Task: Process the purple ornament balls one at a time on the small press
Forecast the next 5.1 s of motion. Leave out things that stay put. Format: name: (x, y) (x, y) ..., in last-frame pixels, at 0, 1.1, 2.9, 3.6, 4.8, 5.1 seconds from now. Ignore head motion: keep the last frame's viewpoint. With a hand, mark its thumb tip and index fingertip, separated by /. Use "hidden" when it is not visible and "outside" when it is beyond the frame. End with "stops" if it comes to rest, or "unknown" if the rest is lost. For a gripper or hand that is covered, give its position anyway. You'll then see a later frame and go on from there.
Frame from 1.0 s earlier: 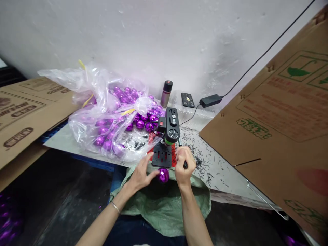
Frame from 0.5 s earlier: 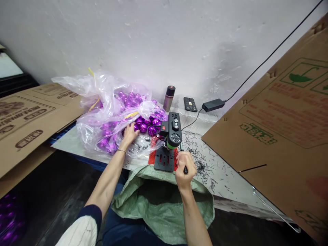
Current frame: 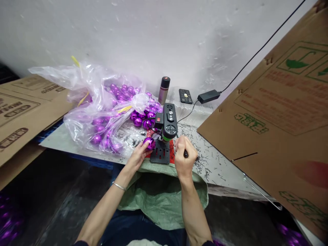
black-handled press lever: (186, 154) (178, 165) (182, 160) (184, 157) (178, 165) (178, 166)
shiny purple ornament ball: (149, 144) (163, 146) (152, 172) hidden hidden hidden
shiny purple ornament ball: (147, 124) (147, 124) (147, 124) hidden (162, 148) (162, 147)
left hand: (149, 141)/(151, 140) (165, 153)/(160, 143) (150, 150)/(149, 140) unknown
right hand: (181, 139)/(178, 153) (175, 154)/(170, 161) (179, 148)/(173, 158) (181, 143)/(175, 154) (176, 154)/(170, 160) (175, 155)/(170, 160)

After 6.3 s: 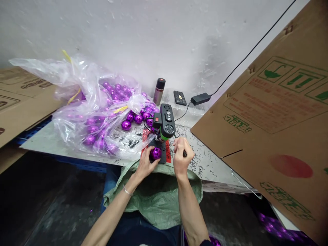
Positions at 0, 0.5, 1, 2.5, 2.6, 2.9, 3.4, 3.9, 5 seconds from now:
black-handled press lever: (184, 154) (179, 161) (184, 154) (176, 165) (176, 165) (176, 165) (174, 165) (181, 160) (185, 152)
shiny purple ornament ball: (155, 154) (146, 189) hidden hidden hidden hidden hidden hidden hidden
shiny purple ornament ball: (126, 126) (125, 123) (143, 136) (161, 142) (161, 142) (160, 143) (160, 146) (159, 163) hidden
shiny purple ornament ball: (138, 119) (138, 119) (138, 119) (138, 119) (138, 119) (138, 119) (138, 119) (138, 119) (144, 141)
left hand: (159, 160)/(155, 149) (131, 127)/(128, 120) (143, 139)/(137, 134) (162, 154)/(158, 143) (162, 154)/(158, 143) (162, 153)/(158, 143) (162, 153)/(158, 142) (155, 165)/(152, 151) (139, 140)/(141, 140)
right hand: (180, 141)/(175, 153) (176, 149)/(171, 159) (179, 140)/(175, 153) (175, 155)/(168, 161) (175, 155)/(168, 161) (174, 156)/(168, 161) (173, 156)/(167, 161) (178, 147)/(172, 156) (180, 138)/(176, 151)

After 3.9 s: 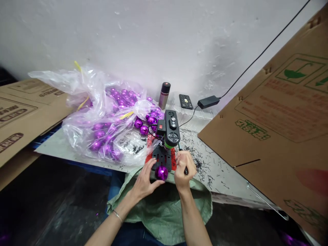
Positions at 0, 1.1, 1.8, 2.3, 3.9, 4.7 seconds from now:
black-handled press lever: (186, 170) (190, 162) (189, 166) (188, 168) (184, 173) (184, 172)
shiny purple ornament ball: (144, 130) (145, 148) (161, 152) (164, 153) (164, 153) (152, 182)
left hand: (159, 172)/(155, 158) (143, 146)/(145, 145) (163, 159)/(158, 148) (166, 158)/(162, 148) (167, 158)/(162, 148) (158, 132)/(158, 130)
right hand: (183, 155)/(176, 165) (184, 147)/(181, 161) (184, 151)/(180, 164) (183, 153)/(178, 163) (180, 160)/(174, 167) (181, 158)/(175, 168)

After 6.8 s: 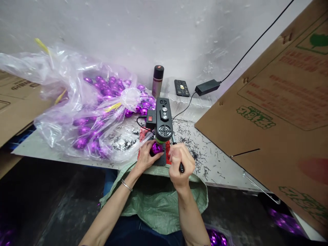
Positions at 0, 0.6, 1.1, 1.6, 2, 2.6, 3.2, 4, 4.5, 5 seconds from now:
black-handled press lever: (181, 167) (174, 172) (174, 172) (173, 172) (169, 171) (170, 171) (179, 165) (178, 168) (182, 163) (183, 164)
shiny purple ornament ball: (157, 148) (157, 148) (157, 148) (158, 147) (158, 148) (158, 147) (149, 189) hidden hidden hidden
shiny purple ornament ball: hidden hidden hidden hidden hidden hidden hidden hidden (122, 136) (147, 150)
left hand: (161, 152)/(157, 142) (161, 153)/(157, 144) (161, 153)/(157, 143) (162, 152)/(157, 142) (162, 152)/(157, 142) (161, 151)/(157, 141) (155, 194)/(152, 177) unknown
right hand: (175, 151)/(168, 161) (172, 160)/(165, 166) (171, 161)/(165, 166) (172, 162)/(165, 167) (167, 163)/(163, 166) (167, 162)/(163, 165) (174, 150)/(169, 162) (174, 152)/(168, 164) (175, 147)/(170, 161) (176, 148)/(169, 160)

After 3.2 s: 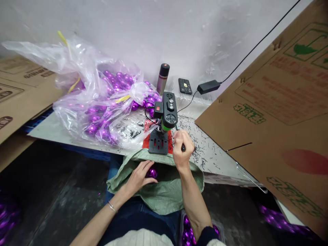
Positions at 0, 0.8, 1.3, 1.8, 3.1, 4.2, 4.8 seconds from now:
black-handled press lever: (183, 147) (182, 149) (185, 145) (186, 145) (178, 154) (177, 156) (186, 144)
shiny purple ornament ball: hidden hidden (135, 121) (154, 135) (161, 135) (161, 136) (158, 141)
right hand: (179, 134)/(174, 145) (178, 136)/(173, 146) (180, 132)/(175, 143) (181, 133)/(174, 142) (176, 143)/(170, 150) (175, 147)/(169, 151) (181, 131)/(175, 143)

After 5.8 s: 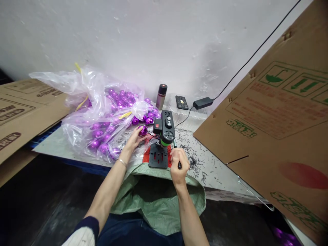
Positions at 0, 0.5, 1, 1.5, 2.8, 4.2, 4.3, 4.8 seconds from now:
black-handled press lever: (179, 165) (181, 164) (181, 165) (176, 168) (174, 170) (180, 166) (182, 163) (185, 159)
shiny purple ornament ball: (150, 136) (152, 153) (159, 152) (160, 152) (161, 153) hidden hidden hidden
shiny purple ornament ball: hidden hidden hidden hidden hidden (139, 129) (141, 135) (155, 151)
right hand: (176, 153)/(171, 161) (177, 151)/(172, 161) (177, 152)/(171, 161) (174, 158)/(169, 164) (173, 161)/(168, 167) (177, 154)/(171, 163) (178, 151)/(173, 161) (180, 146)/(175, 158)

